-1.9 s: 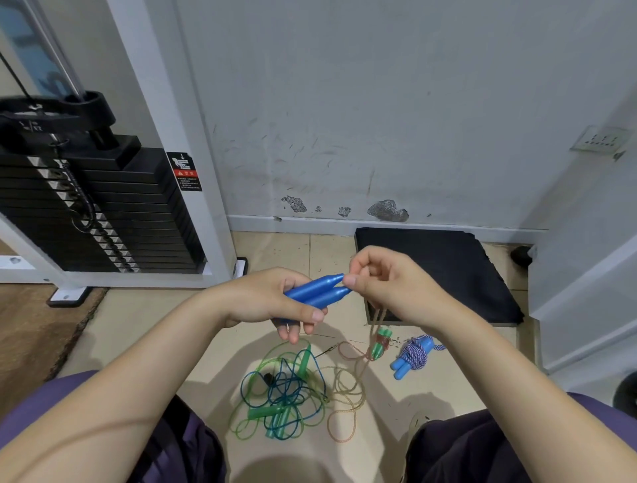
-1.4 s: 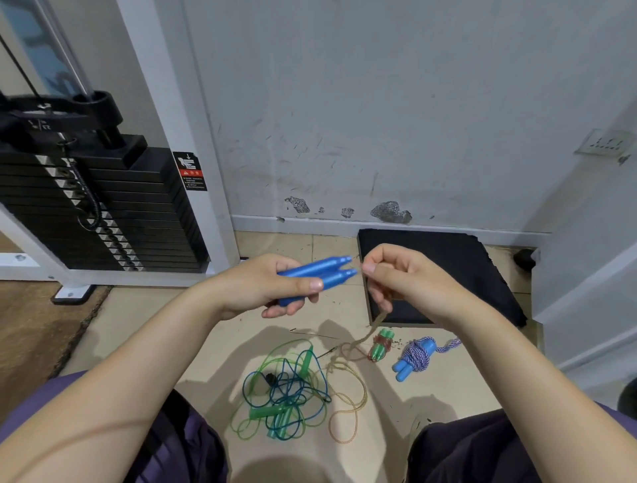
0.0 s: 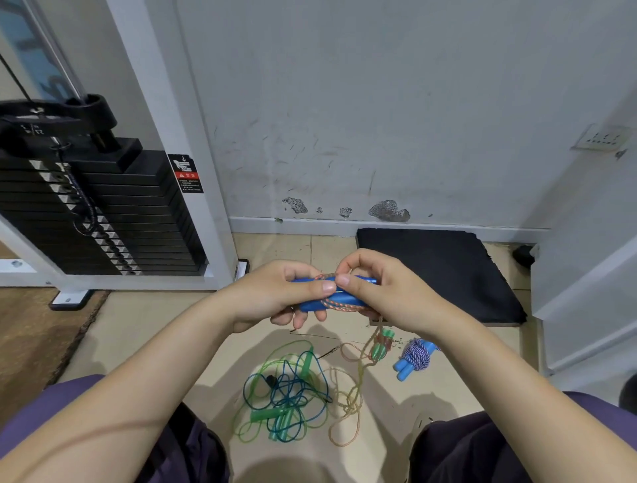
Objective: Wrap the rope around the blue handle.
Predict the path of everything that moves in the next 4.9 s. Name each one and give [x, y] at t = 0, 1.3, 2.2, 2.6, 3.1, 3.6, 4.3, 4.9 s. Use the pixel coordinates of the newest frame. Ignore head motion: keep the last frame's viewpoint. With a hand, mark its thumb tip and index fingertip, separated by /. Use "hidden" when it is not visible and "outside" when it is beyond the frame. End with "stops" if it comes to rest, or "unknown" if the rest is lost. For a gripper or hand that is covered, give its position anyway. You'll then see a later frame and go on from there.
blue-handled jump rope with orange-yellow cord: [333, 295] [298, 226] [347, 295] [345, 303] [340, 271] [313, 233] [333, 288] [337, 309]
left hand: [335, 285]/[331, 296] [288, 226]/[279, 241] [345, 289]/[333, 301] [341, 299]/[334, 308] [331, 269]/[325, 281] [304, 235]/[310, 244] [328, 284]/[316, 298] [332, 304]/[326, 310]
right hand: [336, 277]/[339, 280] [325, 274]/[320, 281] [346, 271]/[350, 276] [339, 278]/[356, 265] [343, 268]/[335, 259] [328, 272]/[327, 290] [336, 266]/[345, 275] [325, 281]/[344, 288]

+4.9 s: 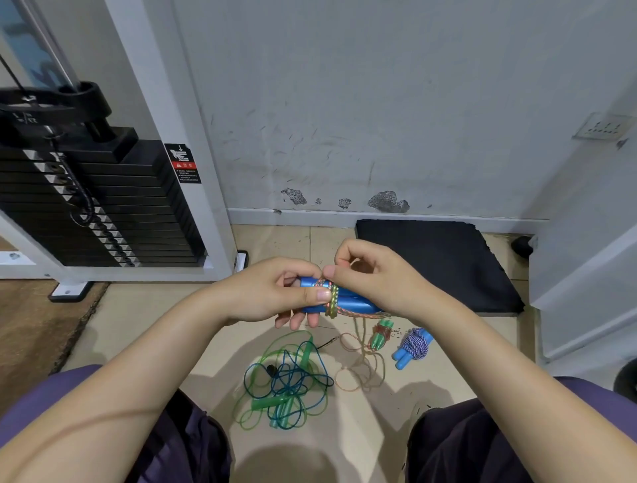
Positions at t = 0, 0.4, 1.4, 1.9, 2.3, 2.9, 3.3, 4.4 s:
blue-handled jump rope with orange-yellow cord: [336, 298] [334, 263] [338, 283] [334, 298] [335, 292] [323, 240] [306, 226] [333, 295]
left hand: [332, 293]/[326, 300] [325, 255]/[327, 264] [333, 287]/[325, 288] [344, 286]/[327, 318] [340, 298]/[321, 308] [325, 245]/[316, 266] [308, 230]/[302, 252] [362, 299]/[315, 326]
right hand: [325, 270]/[344, 277] [334, 268]/[332, 255] [340, 251]/[358, 266] [330, 260]/[350, 273] [332, 261]/[342, 257] [329, 258]/[326, 237] [332, 260]/[337, 276] [334, 248]/[342, 265]

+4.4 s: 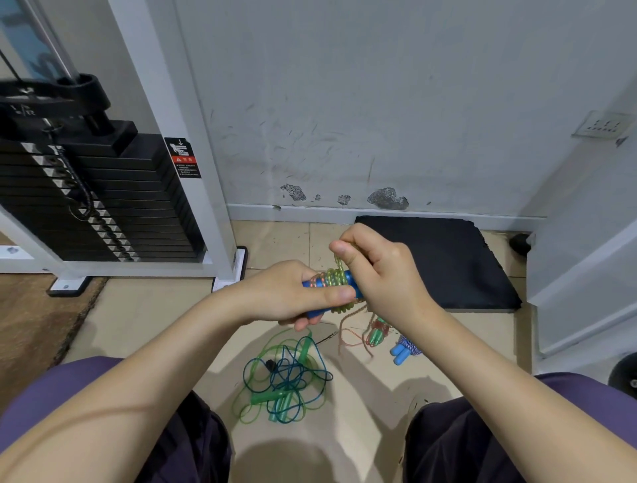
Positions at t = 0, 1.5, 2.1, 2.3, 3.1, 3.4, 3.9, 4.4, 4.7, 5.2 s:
blue-handled jump rope with orange-yellow cord: [334, 289] [302, 245] [335, 285] [332, 285] [296, 230] [322, 279] [337, 305] [322, 253] [295, 222] [317, 254]
left hand: [364, 293]/[316, 320] [311, 233]/[301, 272] [343, 296]/[313, 308] [342, 294]/[312, 308] [301, 219]/[295, 256] [337, 279]/[306, 304] [348, 316]/[312, 325] [336, 255]/[312, 282] [298, 210]/[297, 250] [328, 259]/[306, 283]
right hand: [335, 243]/[344, 260] [338, 257]/[344, 267] [337, 261]/[342, 258] [335, 259]/[342, 261] [326, 261]/[337, 277] [338, 267]/[338, 269] [335, 280]/[361, 263] [333, 259]/[323, 248] [325, 269]/[323, 256] [349, 242]/[351, 256]

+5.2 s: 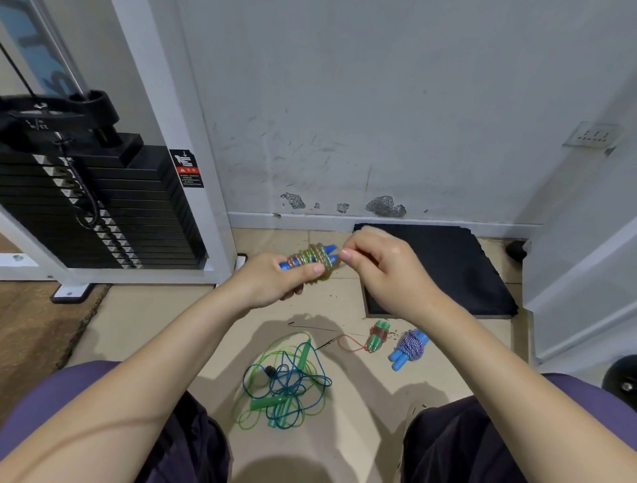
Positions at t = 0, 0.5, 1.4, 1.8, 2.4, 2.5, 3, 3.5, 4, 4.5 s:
blue-handled jump rope with orange-yellow cord: [314, 260] [325, 297] [314, 290] [305, 264] [306, 262] [305, 261] [309, 265] stops
left hand: [324, 265]/[303, 288] [339, 305]/[343, 304] [340, 284]/[323, 295] [326, 249]/[318, 267] [321, 247]/[324, 256] [325, 243]/[326, 252] [321, 244]/[334, 258] [323, 246]/[335, 269] [323, 242]/[332, 262] [324, 246]/[328, 269]
right hand: [343, 248]/[345, 262] [336, 260]/[336, 275] [358, 240]/[357, 241] [374, 224]/[371, 221] [339, 256]/[345, 251] [340, 253]/[343, 250] [341, 253]/[342, 242] [342, 251]/[344, 245] [335, 259]/[333, 242] [333, 262]/[337, 259]

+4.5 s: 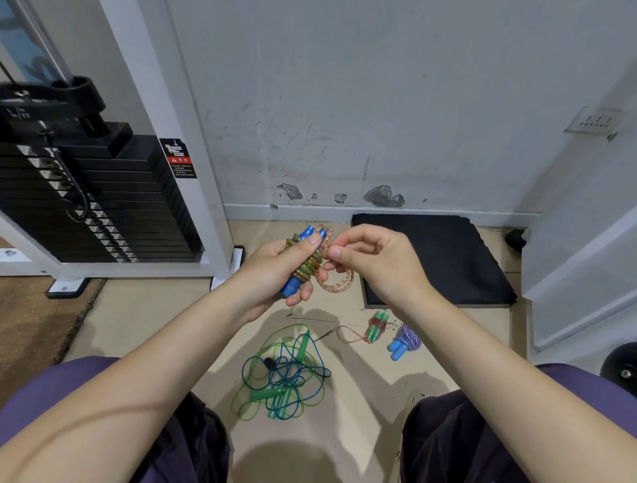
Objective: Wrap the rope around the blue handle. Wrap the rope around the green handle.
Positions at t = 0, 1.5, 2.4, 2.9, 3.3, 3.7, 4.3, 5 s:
blue-handled jump rope with orange-yellow cord: [307, 258] [315, 288] [337, 292] [393, 321] stops
green-handled jump rope with blue cord: [285, 378] [285, 378] [285, 378] [285, 378] [285, 378] [286, 377] [288, 327] [294, 247]
green-handled jump rope with green cord: [272, 387] [272, 387] [272, 387] [272, 387] [272, 387] [272, 387] [283, 341] [299, 343]
left hand: [320, 237]/[325, 260] [337, 286]/[326, 289] [357, 283]/[344, 286] [395, 312]/[392, 310] [306, 343]/[299, 343] [285, 363]/[272, 353] [282, 289]/[283, 303] [197, 170]/[215, 186]
right hand: [330, 253]/[334, 250] [356, 244]/[384, 238] [403, 256]/[417, 270] [428, 295]/[432, 301] [350, 338]/[356, 346] [299, 366]/[309, 361] [302, 311]/[302, 321] [374, 172]/[369, 189]

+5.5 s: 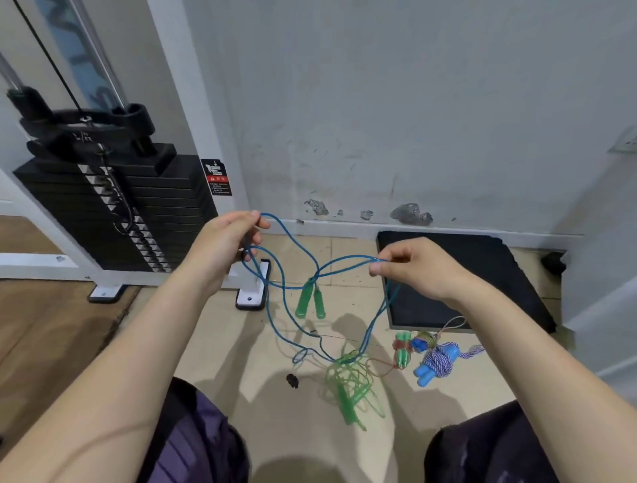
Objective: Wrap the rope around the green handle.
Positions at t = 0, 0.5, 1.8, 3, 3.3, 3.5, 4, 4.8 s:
green-handled jump rope with blue cord: [312, 294] [340, 308] [349, 282] [336, 291] [342, 294] [342, 293] [333, 255] [332, 250]
green-handled jump rope with green cord: [351, 388] [367, 389] [367, 389] [367, 389] [367, 389] [367, 389] [367, 389] [350, 389]
left hand: [257, 212]/[268, 226] [302, 266]/[303, 283] [352, 284]/[347, 283] [351, 291]/[342, 298] [359, 296]/[349, 301] [357, 296]/[345, 308] [352, 273]/[345, 267] [357, 256]/[354, 261]
right hand: [367, 269]/[373, 276] [374, 248]/[374, 261] [374, 268]/[372, 277] [398, 263]/[395, 262] [366, 275]/[363, 278] [363, 281]/[362, 284] [375, 263]/[368, 269] [358, 277]/[355, 277]

